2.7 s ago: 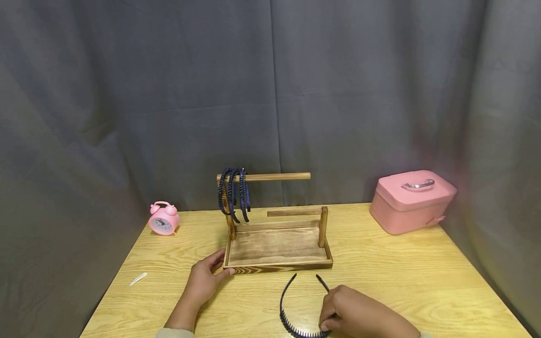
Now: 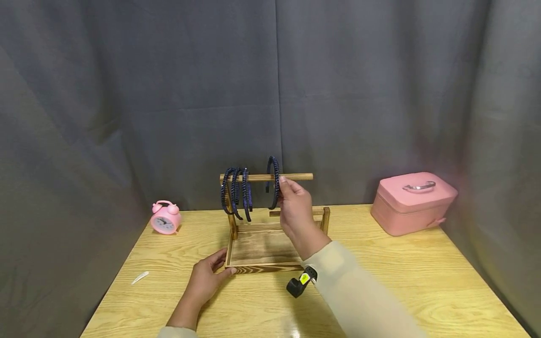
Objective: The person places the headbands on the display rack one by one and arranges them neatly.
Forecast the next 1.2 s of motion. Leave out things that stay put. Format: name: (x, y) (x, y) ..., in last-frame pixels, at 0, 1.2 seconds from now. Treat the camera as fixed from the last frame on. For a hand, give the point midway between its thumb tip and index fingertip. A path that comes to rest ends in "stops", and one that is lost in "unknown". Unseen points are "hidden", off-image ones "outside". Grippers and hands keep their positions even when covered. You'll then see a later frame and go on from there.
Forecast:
black toothed headband: (274, 183) (261, 191)
right hand: (279, 177) (263, 181)

